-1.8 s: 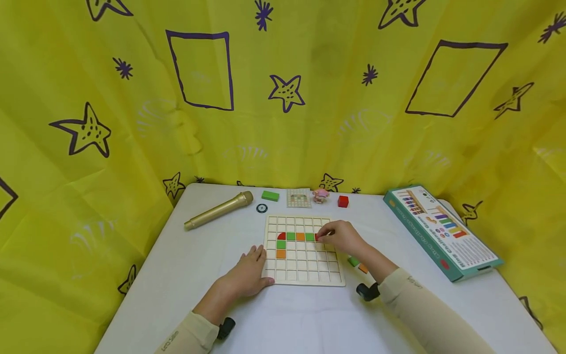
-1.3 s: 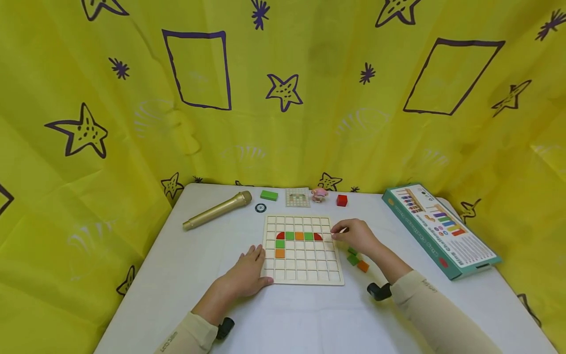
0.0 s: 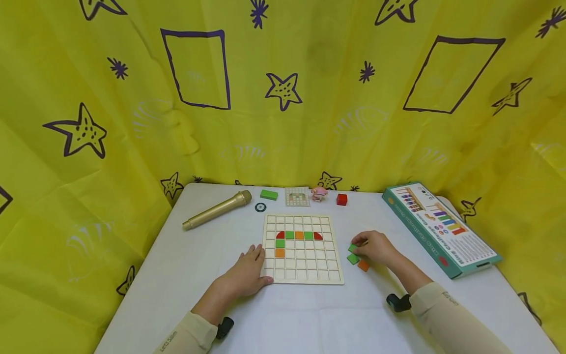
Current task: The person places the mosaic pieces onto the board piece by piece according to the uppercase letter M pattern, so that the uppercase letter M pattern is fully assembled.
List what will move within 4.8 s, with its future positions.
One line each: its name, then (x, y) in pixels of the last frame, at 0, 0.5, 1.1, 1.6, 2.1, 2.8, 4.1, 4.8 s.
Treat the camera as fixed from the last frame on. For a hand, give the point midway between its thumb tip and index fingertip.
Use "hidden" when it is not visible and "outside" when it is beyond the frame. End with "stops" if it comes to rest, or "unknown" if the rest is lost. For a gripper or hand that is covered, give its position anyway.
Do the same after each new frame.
green square mosaic tile: (352, 249) (352, 249) (352, 249) (350, 245) (341, 237) (320, 234) (300, 242) (299, 244)
right hand: (356, 249) (357, 250) (356, 250) (353, 245) (344, 237) (324, 233) (304, 241) (301, 244)

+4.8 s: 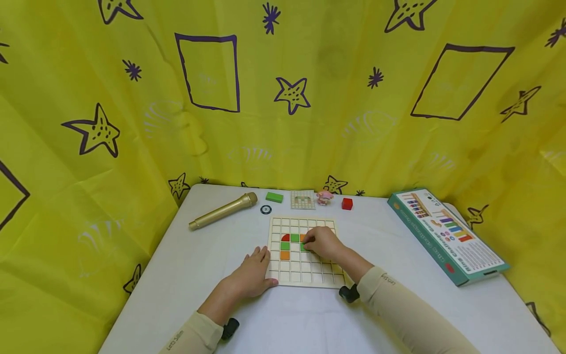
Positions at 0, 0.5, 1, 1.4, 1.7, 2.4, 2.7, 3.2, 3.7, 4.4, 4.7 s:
right hand: (307, 247) (307, 247) (318, 244) (328, 242) (336, 244) (353, 252) (357, 257) (362, 265) (360, 265) (357, 261) (356, 255)

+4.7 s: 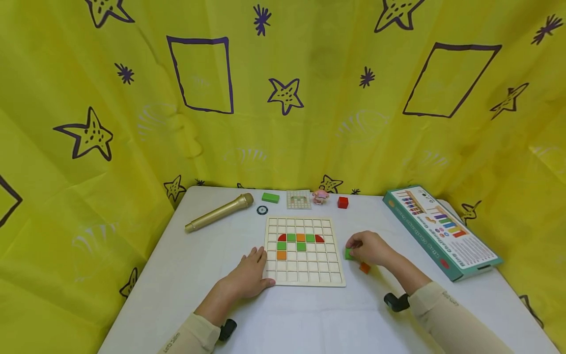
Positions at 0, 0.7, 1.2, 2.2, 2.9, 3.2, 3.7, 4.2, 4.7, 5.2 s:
green square mosaic tile: (348, 254) (335, 247) (325, 245) (320, 247) stops
right hand: (352, 253) (339, 244) (329, 243) (324, 244) (325, 247) (326, 247) (334, 245) (349, 251) (364, 261) (366, 269)

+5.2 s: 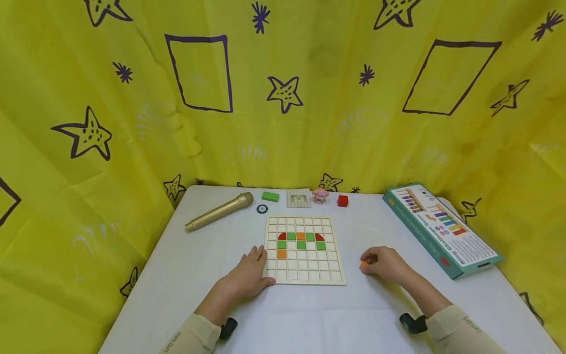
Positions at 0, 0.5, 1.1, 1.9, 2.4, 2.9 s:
orange square mosaic tile: (364, 265) (364, 265) (358, 257) (335, 249) (326, 251) (322, 254)
right hand: (366, 268) (365, 268) (360, 257) (338, 247) (329, 250) (326, 253)

